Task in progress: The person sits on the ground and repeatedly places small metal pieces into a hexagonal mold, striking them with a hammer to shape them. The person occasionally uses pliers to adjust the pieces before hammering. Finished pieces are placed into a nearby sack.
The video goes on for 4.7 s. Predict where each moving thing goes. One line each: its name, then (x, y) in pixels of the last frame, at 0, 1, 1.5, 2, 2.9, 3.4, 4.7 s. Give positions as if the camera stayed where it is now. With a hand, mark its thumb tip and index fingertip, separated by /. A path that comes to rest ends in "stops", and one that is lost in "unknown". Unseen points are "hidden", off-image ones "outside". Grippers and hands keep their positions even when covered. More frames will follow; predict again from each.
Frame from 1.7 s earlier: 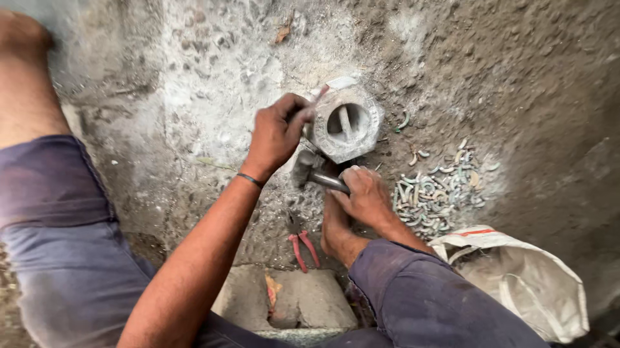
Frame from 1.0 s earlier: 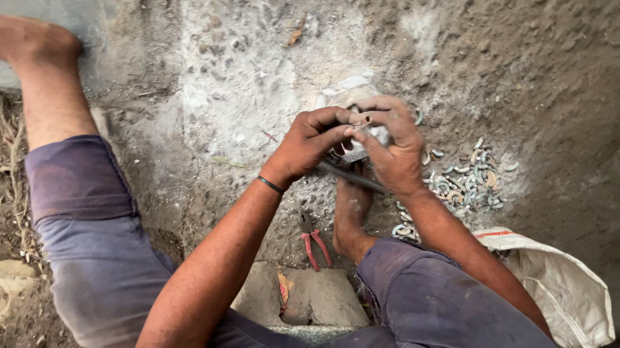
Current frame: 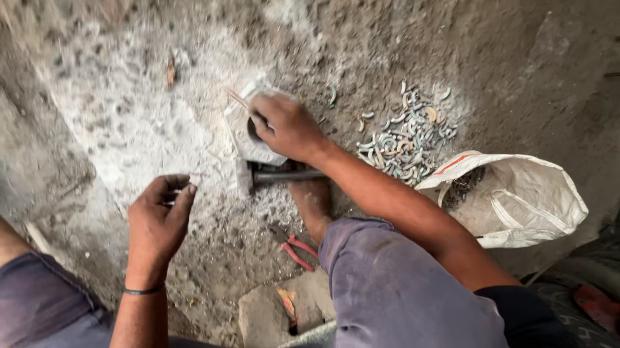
small curved gray metal piece: hidden hidden hidden hidden (371, 152) (283, 193) (245, 176)
white woven sack with orange print: (506, 200) (506, 200) (497, 227) (472, 215) stops
left hand: (192, 189)/(185, 181) (236, 228)/(231, 215) (293, 209)/(288, 183) (266, 237)/(258, 222) (276, 223)/(269, 210) (291, 199)/(272, 202) (243, 177)/(239, 180)
right hand: (256, 120)/(258, 113) (331, 181)/(333, 177) (421, 174)/(424, 172) (379, 158)/(386, 150) (370, 152)/(371, 149) (295, 197)/(292, 188) (258, 181)/(256, 178)

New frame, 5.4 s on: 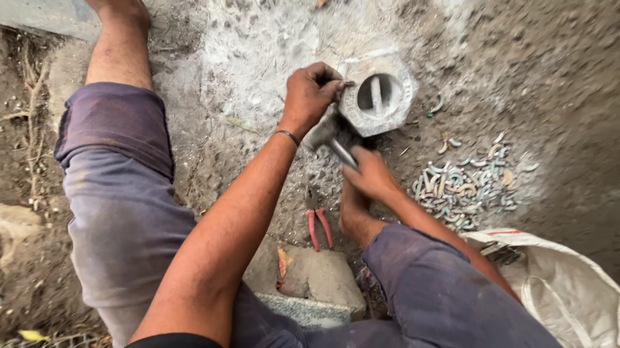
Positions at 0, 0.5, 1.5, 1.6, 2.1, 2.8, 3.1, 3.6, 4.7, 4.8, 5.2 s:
steel-handled hammer: (330, 140) (386, 107) (399, 88) (373, 83) (384, 75) (412, 91) (376, 87) (384, 78) (401, 92) (380, 91) (421, 87)
small curved gray metal piece: (346, 84) (351, 80) (353, 71) (348, 69) (352, 72) (355, 74) stops
left hand: (339, 84)/(337, 82) (343, 78)/(341, 76) (345, 72)/(342, 71) (345, 72)/(342, 72) (346, 73)/(343, 71) (347, 76)/(342, 75) (346, 75)/(342, 75) (345, 77)/(343, 75) (347, 79)/(343, 78) stops
right hand: (346, 171)/(354, 166) (375, 127)/(377, 128) (380, 94)/(380, 91) (366, 89)/(373, 91) (378, 93)/(382, 99) (383, 99)/(386, 97) (370, 99)/(381, 107) (378, 93)/(383, 103) (381, 104)/(386, 111) (373, 103)/(386, 110) (395, 103)/(394, 101)

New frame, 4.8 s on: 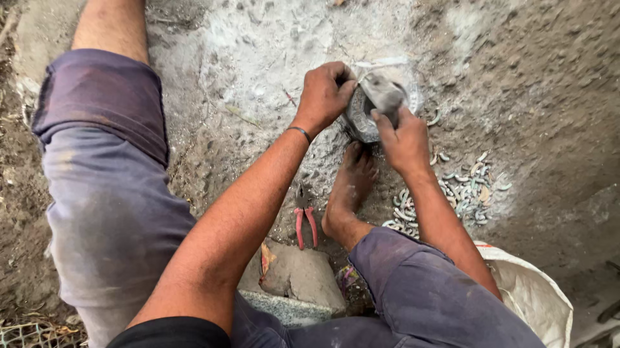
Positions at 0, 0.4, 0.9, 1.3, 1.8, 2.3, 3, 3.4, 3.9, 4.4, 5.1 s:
steel-handled hammer: (385, 100) (429, 104) (430, 103) (415, 93) (411, 103) (387, 96) (428, 98) (430, 90) (426, 97) (383, 126) (345, 160)
small curved gray metal piece: (359, 80) (364, 82) (363, 82) (362, 76) (364, 78) (359, 78) (364, 76) (365, 82) (364, 82) (363, 77) (393, 115)
left hand: (353, 82)/(350, 81) (351, 83)/(347, 83) (350, 83)/(346, 82) (353, 82)/(349, 79) (353, 80)/(349, 79) (353, 81)/(350, 80) (354, 79)/(348, 80) (353, 81)/(349, 82) (353, 79)/(347, 83) (353, 81)/(349, 81) (392, 116)/(384, 107)
right hand: (379, 111)/(387, 120) (405, 116)/(400, 113) (407, 110)/(399, 107) (396, 109)/(398, 113) (396, 114)/(393, 112) (382, 108)/(388, 114) (406, 112)/(401, 111) (409, 107)/(404, 121) (406, 112)/(402, 125) (374, 144)/(382, 144) (402, 115)/(391, 131)

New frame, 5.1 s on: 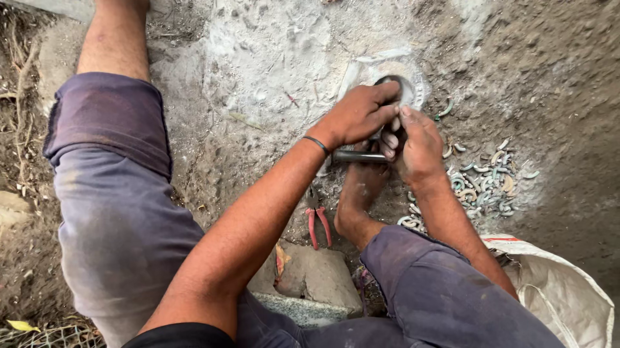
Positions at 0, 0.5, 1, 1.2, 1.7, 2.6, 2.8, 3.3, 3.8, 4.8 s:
small curved gray metal piece: (397, 109) (402, 108) (407, 106) (407, 109) (398, 120) (386, 133) (423, 172) hidden hidden hidden
left hand: (395, 110)/(387, 102) (370, 62)/(361, 78) (312, 35)/(305, 55) (308, 32)/(303, 46) (318, 38)/(309, 53) (323, 57)/(316, 67) (315, 63)/(308, 70) (334, 126)/(328, 123) (348, 169)/(344, 153) (343, 179)/(343, 160)
right hand: (407, 108)/(396, 126) (421, 110)/(408, 127) (401, 105)/(406, 99) (400, 108)/(402, 102) (393, 116)/(400, 113) (386, 132)/(394, 125) (435, 182)/(442, 180) (459, 240)/(465, 237) (408, 198)/(416, 196) (424, 196)/(435, 195)

